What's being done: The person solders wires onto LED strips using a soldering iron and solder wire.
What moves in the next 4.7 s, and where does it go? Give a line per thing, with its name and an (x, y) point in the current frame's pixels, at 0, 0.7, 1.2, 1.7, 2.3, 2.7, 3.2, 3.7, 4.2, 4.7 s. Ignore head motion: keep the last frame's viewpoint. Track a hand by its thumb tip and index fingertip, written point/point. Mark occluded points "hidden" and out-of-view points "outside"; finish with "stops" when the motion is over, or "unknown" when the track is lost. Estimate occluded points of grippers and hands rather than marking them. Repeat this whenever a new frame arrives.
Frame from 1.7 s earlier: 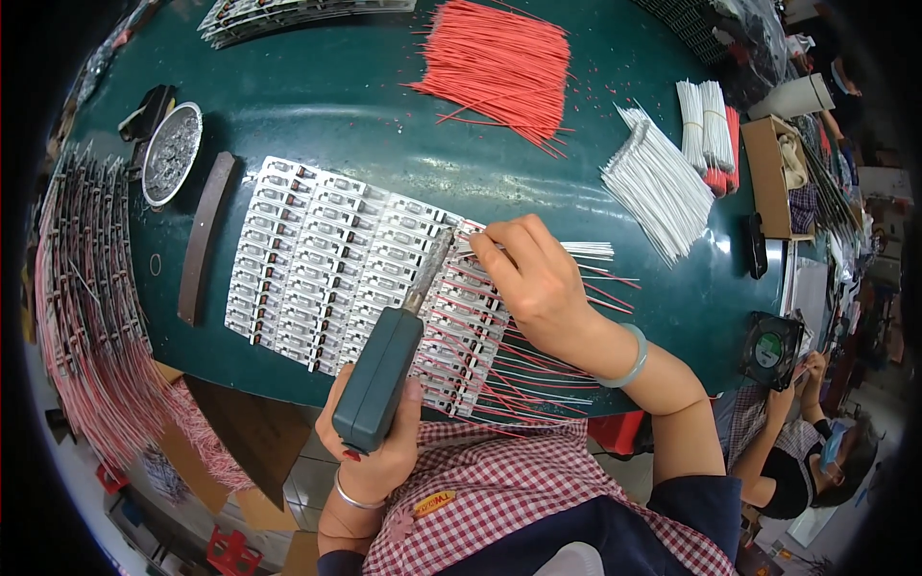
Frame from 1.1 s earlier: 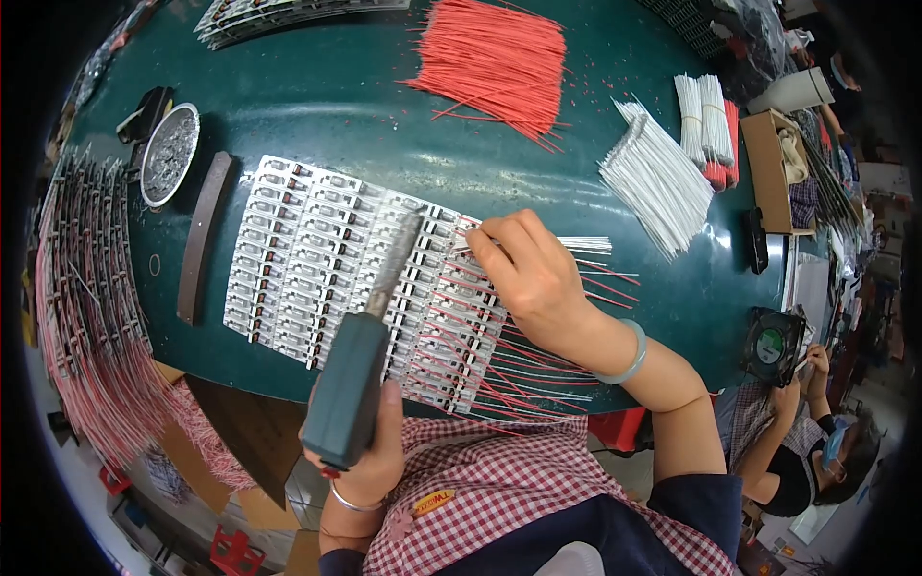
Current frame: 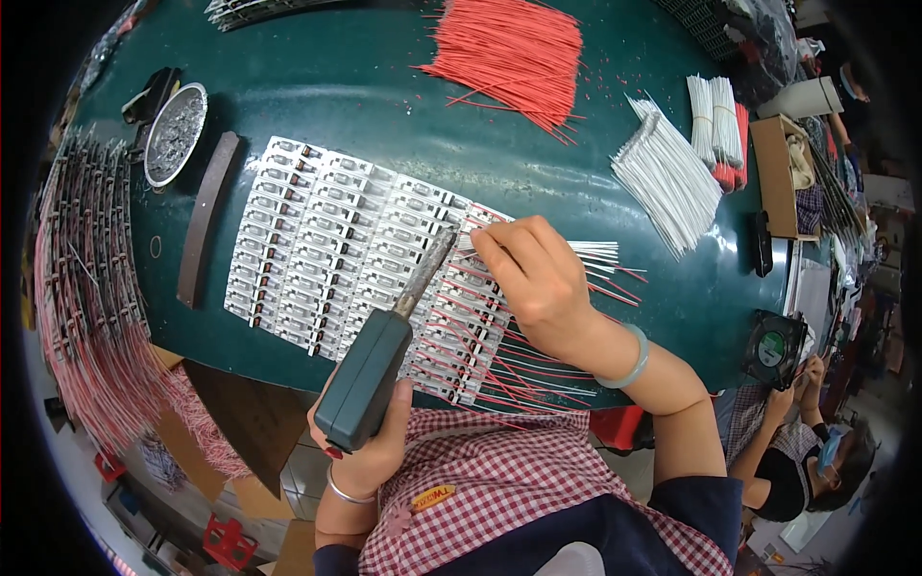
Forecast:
dark green soldering gun: (375, 360) (392, 355) (377, 364) (384, 360) (368, 372) (381, 369) (386, 373) (371, 387) (386, 380) (378, 383)
small bunch of white wires: (582, 252) (581, 249) (582, 250) (582, 251) (584, 253) (578, 263) (577, 264) (582, 270) (571, 273) (570, 267)
left hand: (402, 380)/(382, 362) (408, 379)/(395, 366) (403, 383)/(384, 365) (409, 382)/(394, 369) (401, 392)/(377, 369) (402, 391)/(386, 374) (405, 393)/(393, 382) (399, 402)/(380, 382) (405, 404)/(390, 388) (400, 403)/(387, 391)
right hand: (495, 274)/(484, 234) (495, 270)/(482, 231) (493, 269)/(484, 234) (493, 269)/(484, 234) (495, 273)/(485, 237) (491, 283)/(478, 244) (490, 285)/(478, 242) (491, 293)/(480, 253) (486, 295)/(470, 255) (485, 291)/(472, 255)

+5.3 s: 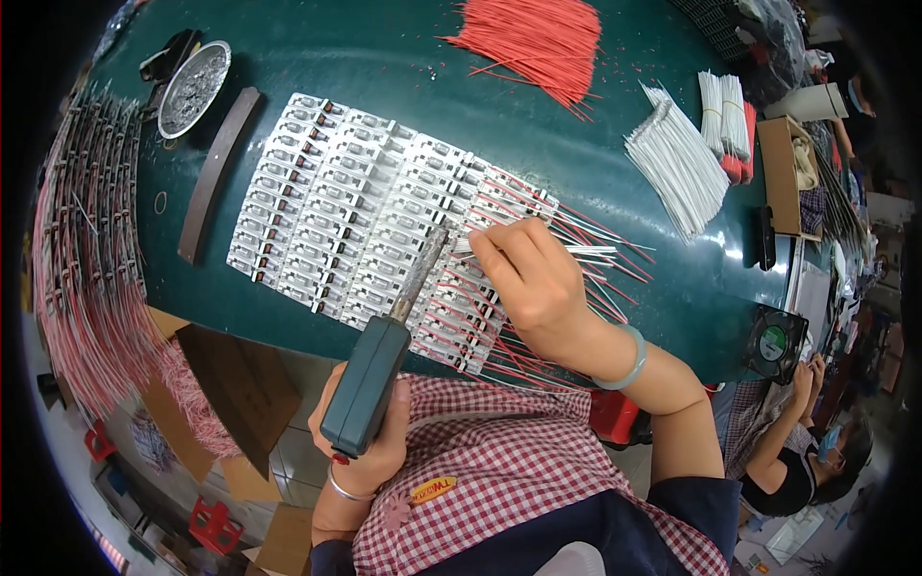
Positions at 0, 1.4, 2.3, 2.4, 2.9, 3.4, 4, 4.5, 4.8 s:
dark green soldering gun: (375, 366) (383, 374) (392, 368) (393, 370) (346, 370) (372, 377) (371, 382) (371, 384) (382, 381)
small bunch of white wires: (581, 253) (572, 265) (572, 264) (573, 263) (571, 263) (567, 275) (567, 275) (562, 282) (560, 283)
left hand: (397, 385)/(381, 366) (399, 396)/(385, 376) (404, 391)/(392, 377) (404, 390)/(394, 376) (380, 392)/(358, 367) (395, 398)/(379, 380) (395, 396)/(381, 383) (393, 400)/(378, 383) (397, 401)/(384, 388)
right hand: (493, 274)/(483, 236) (488, 286)/(476, 245) (489, 284)/(472, 246) (489, 283)/(471, 246) (486, 284)/(475, 246) (482, 294)/(469, 256) (481, 293)/(469, 254) (482, 299)/(463, 266) (479, 299)/(463, 266)

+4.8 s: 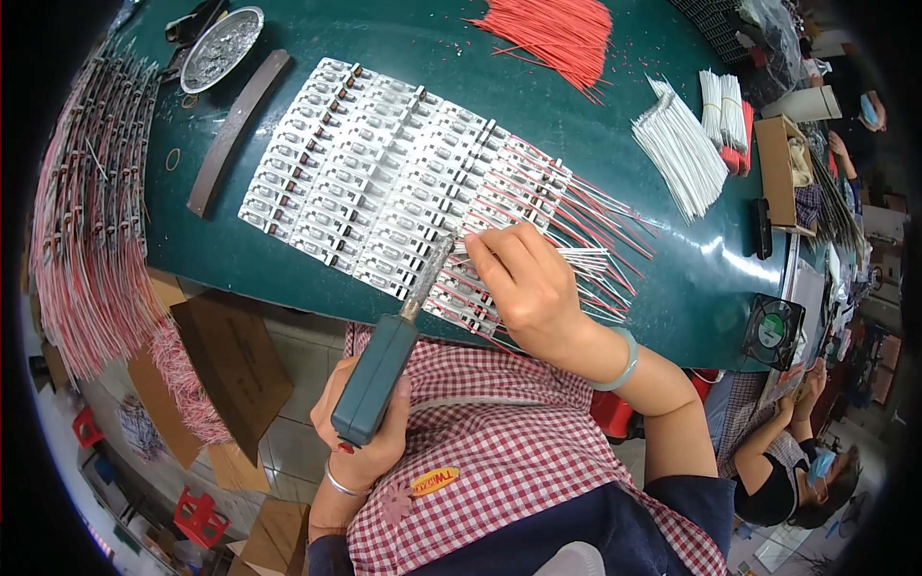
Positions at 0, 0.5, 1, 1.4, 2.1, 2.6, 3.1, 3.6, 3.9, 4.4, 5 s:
dark green soldering gun: (385, 360) (367, 371) (372, 370) (389, 367) (385, 367) (367, 374) (387, 368) (366, 380) (370, 379) (385, 374) (387, 371)
small bunch of white wires: (573, 258) (574, 258) (569, 264) (569, 263) (570, 263) (570, 272) (567, 270) stops
left hand: (399, 383)/(387, 367) (390, 386)/(376, 371) (391, 390)/(378, 372) (399, 387)/(387, 377) (398, 387)/(387, 376) (390, 392)/(375, 374) (398, 391)/(386, 376) (388, 397)/(377, 384) (388, 398)/(375, 382) (396, 395)/(383, 384) (396, 392)/(385, 382)
right hand: (489, 275)/(476, 238) (488, 275)/(479, 237) (486, 285)/(471, 247) (485, 281)/(470, 247) (487, 280)/(473, 247) (489, 286)/(471, 253) (482, 289)/(470, 256) stops

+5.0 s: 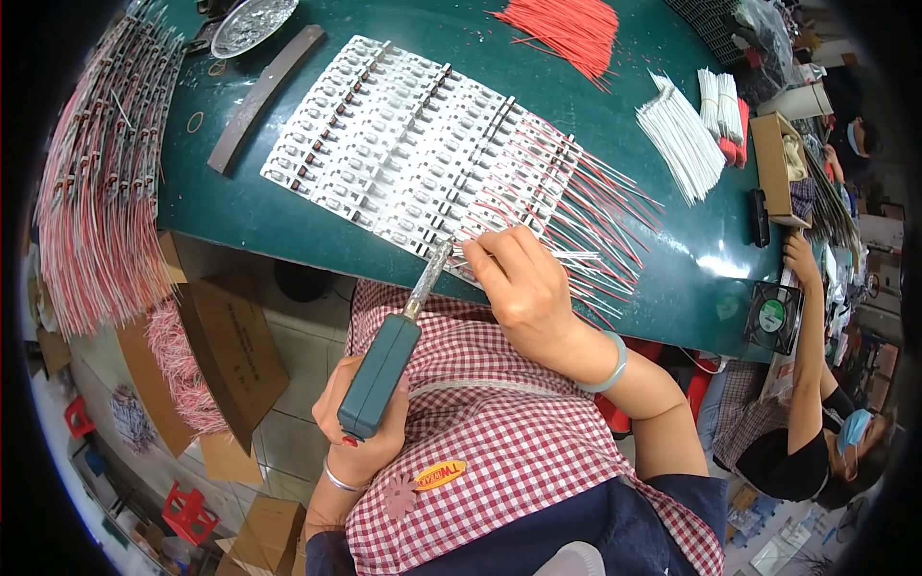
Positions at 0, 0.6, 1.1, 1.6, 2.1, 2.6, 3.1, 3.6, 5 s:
dark green soldering gun: (389, 357) (362, 373) (383, 365) (368, 377) (373, 380) (375, 377) (314, 379) (336, 370) (352, 362)
small bunch of white wires: (568, 256) (569, 265) (567, 270) (566, 273) (562, 284) (565, 282) (549, 269) (398, 246) (407, 243)
left hand: (398, 380)/(387, 368) (384, 389)/(370, 371) (393, 388)/(383, 372) (384, 394)/(373, 378) (387, 400)/(376, 381) (388, 396)/(378, 385) (346, 392)/(316, 363) (358, 385)/(342, 369) (365, 381)/(356, 366)
right hand: (485, 275)/(474, 244) (489, 276)/(471, 249) (481, 282)/(471, 248) (480, 281)/(471, 246) (485, 290)/(463, 261) (478, 292)/(468, 258) (467, 287)/(442, 253) (428, 269)/(410, 235) (436, 255)/(414, 227)

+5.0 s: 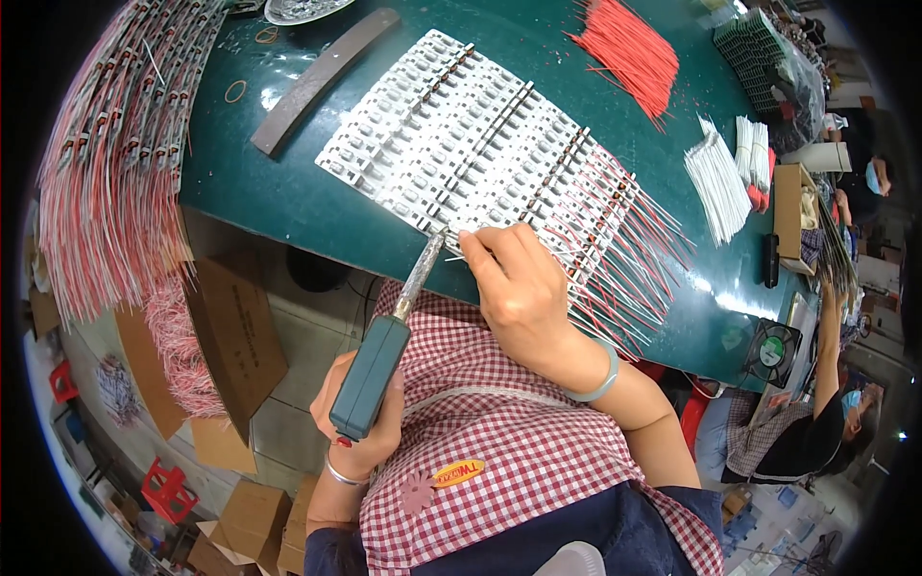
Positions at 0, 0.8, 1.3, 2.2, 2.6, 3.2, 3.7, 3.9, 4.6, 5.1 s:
dark green soldering gun: (379, 360) (370, 364) (384, 352) (366, 358) (383, 349) (365, 353) (127, 192) (175, 180) (197, 218) (231, 262)
small bunch of white wires: (455, 248) (466, 236) (463, 233) (476, 207) (472, 215) hidden hidden hidden hidden hidden
small bunch of white wires: hidden hidden hidden hidden hidden hidden hidden hidden (692, 155) (648, 128)
left hand: (391, 380)/(384, 364) (388, 382)/(376, 366) (396, 370)/(389, 356) (392, 372)/(378, 352) (399, 369)/(389, 352) (391, 371)/(380, 354) (174, 192)/(167, 186) (222, 182)/(220, 186) (251, 222)/(233, 238) (278, 281)/(259, 258)
right hand: (482, 263)/(466, 234) (492, 253)/(481, 226) (487, 258)/(482, 223) (504, 243)/(489, 199) (500, 242)/(486, 212) (494, 244)/(485, 214) (618, 198)/(623, 172) (675, 185)/(680, 177) (681, 172)/(683, 166) (642, 174)/(639, 163)

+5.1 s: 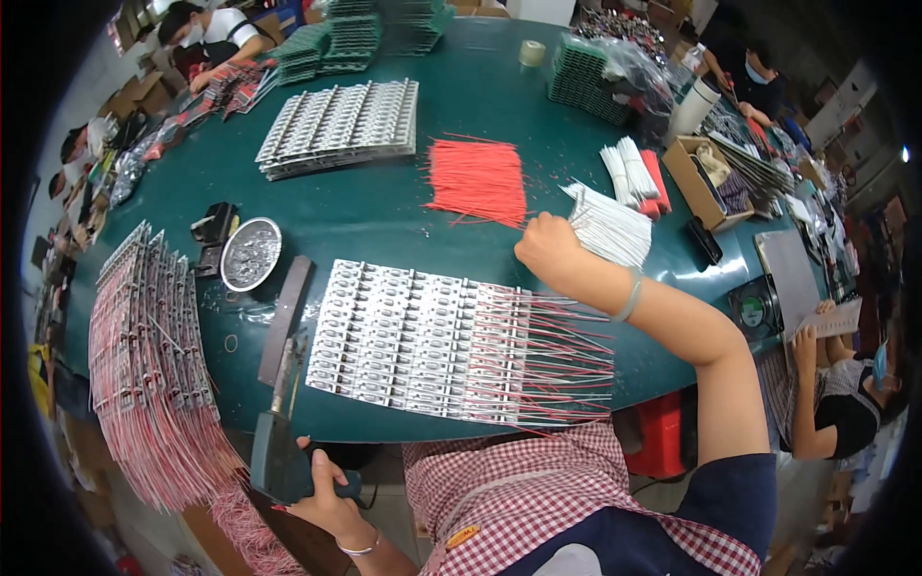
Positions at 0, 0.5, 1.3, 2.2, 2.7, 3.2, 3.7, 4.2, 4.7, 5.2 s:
dark green soldering gun: (279, 446) (287, 451) (368, 480) (378, 476) (382, 473) (392, 469) (379, 475) (388, 465) (385, 473) (388, 464)
small bunch of white wires: (530, 220) (524, 226) (495, 353) (498, 356) (499, 352) (495, 350) (496, 350) (498, 341) (500, 344) (500, 332)
left hand: (313, 451)/(296, 440) (321, 464)/(304, 445) (398, 492)/(371, 473) (402, 480)/(388, 473) (405, 481)/(389, 470) (408, 480)/(396, 473) (403, 480)/(386, 468) (408, 476)/(394, 464) (405, 478)/(393, 470) (406, 472)/(393, 461)
right hand: (545, 259)/(538, 253) (544, 263)/(532, 255) (449, 386)/(428, 370) (449, 386)/(424, 365) (449, 382)/(427, 361) (444, 383)/(423, 362) (446, 382)/(422, 363) (448, 373)/(426, 351) (446, 374)/(425, 353) (448, 364)/(428, 341)

